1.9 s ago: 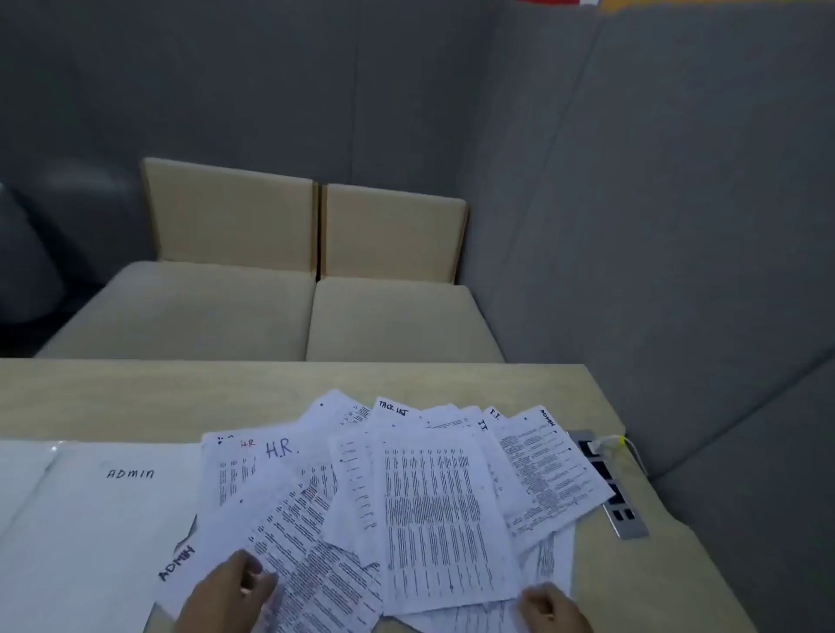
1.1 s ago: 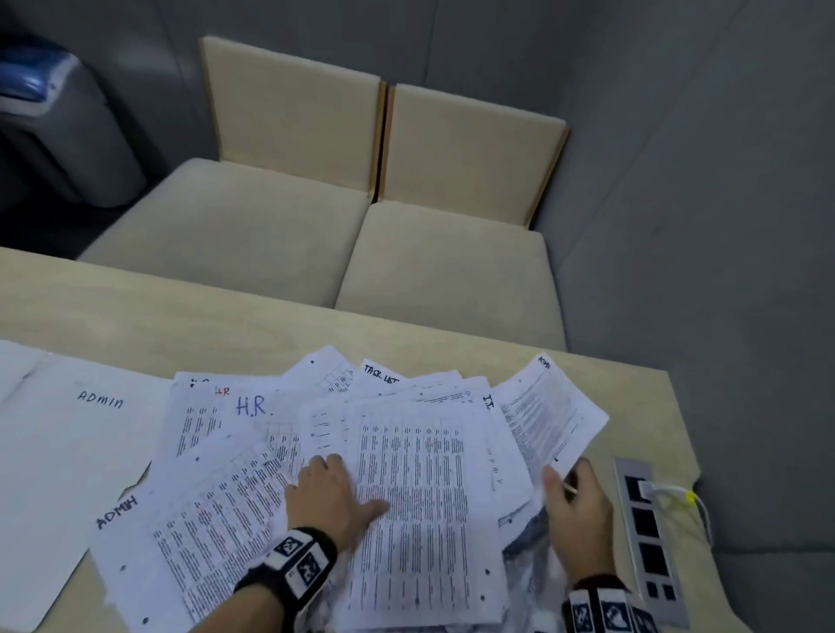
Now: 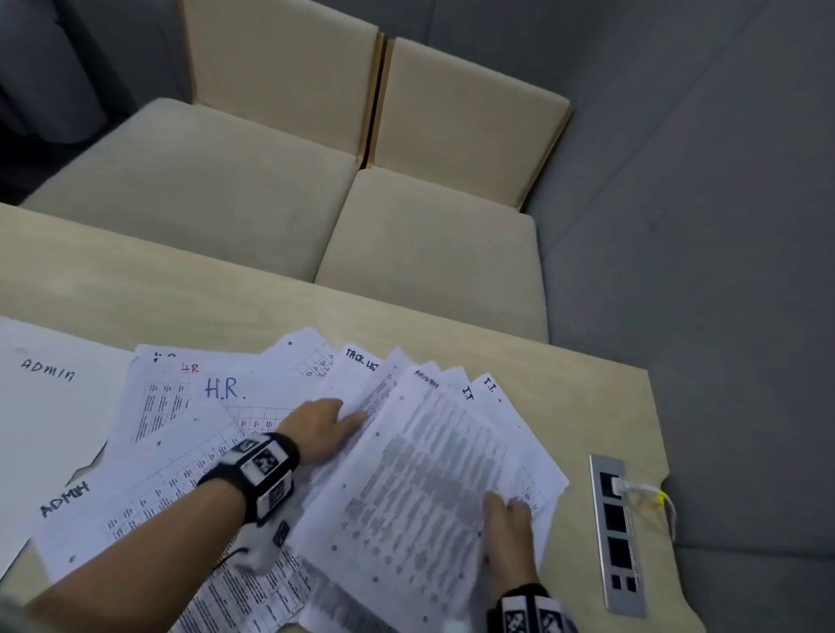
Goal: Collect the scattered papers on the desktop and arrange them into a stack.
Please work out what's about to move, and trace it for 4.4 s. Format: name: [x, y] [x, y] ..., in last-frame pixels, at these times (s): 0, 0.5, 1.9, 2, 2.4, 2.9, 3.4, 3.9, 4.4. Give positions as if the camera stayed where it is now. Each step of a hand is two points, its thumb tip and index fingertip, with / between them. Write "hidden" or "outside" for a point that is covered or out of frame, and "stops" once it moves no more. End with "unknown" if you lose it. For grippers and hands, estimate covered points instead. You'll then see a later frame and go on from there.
stack of printed papers: [417, 496] [469, 510] [387, 499] [396, 493] [403, 480] [333, 495] [290, 503] [330, 480] [323, 464]
left hand: [366, 414]/[340, 432] [427, 469]/[410, 448] [329, 431]/[333, 456] [348, 483]/[320, 463] [250, 470]/[223, 444] [109, 496]/[103, 497] [216, 466]/[174, 450] [213, 423]/[193, 422] [202, 444]/[226, 420]
right hand: [489, 492]/[487, 505] [504, 524]/[520, 517] [442, 515]/[435, 498] [436, 504]/[450, 484] [440, 493]/[436, 473] [368, 494]/[370, 468] [309, 517]/[365, 472] [346, 524]/[384, 475] [360, 451]/[386, 422]

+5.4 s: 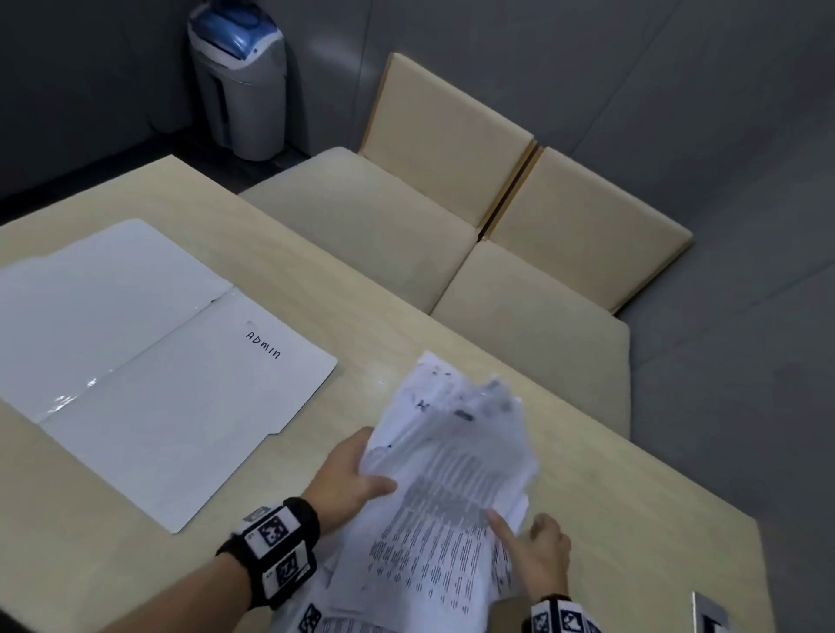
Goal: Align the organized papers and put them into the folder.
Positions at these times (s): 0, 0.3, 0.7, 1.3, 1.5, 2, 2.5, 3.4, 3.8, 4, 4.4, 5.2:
stack of printed papers: [437, 506] [511, 454] [514, 420] [478, 428] [476, 440] [485, 437] [486, 440] [482, 446] [463, 445] [476, 451] [506, 429] [458, 424]
left hand: [393, 487]/[393, 442] [459, 443]/[453, 384] [474, 409]/[436, 343] [419, 397]/[396, 387] [428, 397]/[409, 363] [425, 406]/[408, 369] [434, 408]/[399, 361] [451, 435]/[409, 376] [454, 392]/[387, 308] [491, 405]/[462, 404] [414, 366]/[419, 372] [410, 391]/[393, 372]
right hand: [480, 506]/[521, 532] [529, 482]/[536, 451] [524, 474]/[556, 432] [505, 453]/[522, 432] [499, 469]/[513, 445] [602, 413]/[591, 416] [608, 420]/[579, 407] [473, 487]/[497, 442] [487, 466]/[490, 444] [518, 456]/[519, 444] [576, 479]/[575, 437] [506, 464]/[555, 434]

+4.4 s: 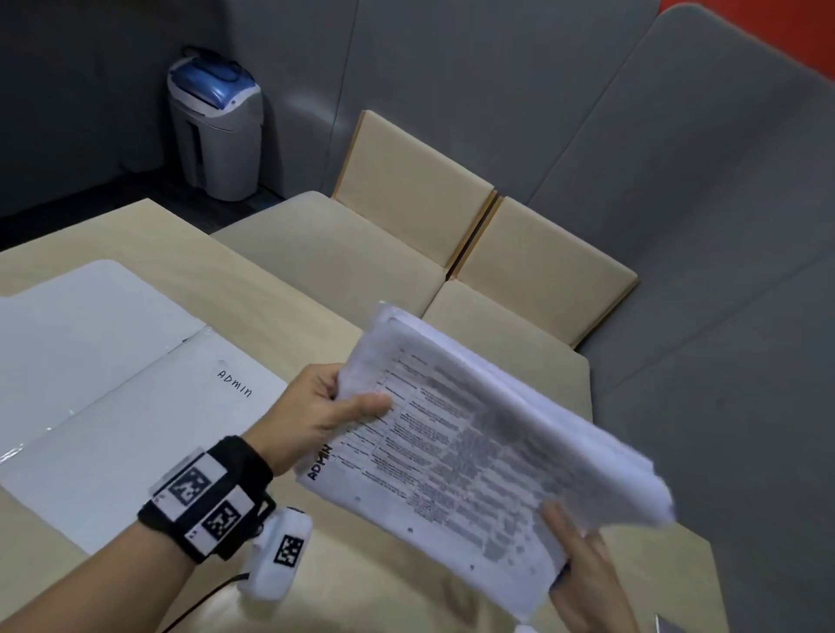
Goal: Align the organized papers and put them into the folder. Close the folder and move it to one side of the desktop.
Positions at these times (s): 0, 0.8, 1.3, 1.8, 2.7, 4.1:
stack of printed papers: [470, 457] [427, 454] [418, 452] [427, 475] [338, 491] [214, 445]
white folder labeled ADMIN: [108, 398] [108, 398] [108, 398] [108, 398] [108, 398] [67, 379]
left hand: [385, 399]/[390, 405] [382, 424]/[365, 406] [369, 369]/[361, 385] [373, 376]/[342, 369] [254, 489]/[257, 484] outside/[11, 355]
right hand: [534, 501]/[534, 463] [472, 492]/[515, 460] [478, 495]/[479, 461] [502, 493]/[483, 482] [398, 507]/[386, 491] [250, 462]/[265, 466]

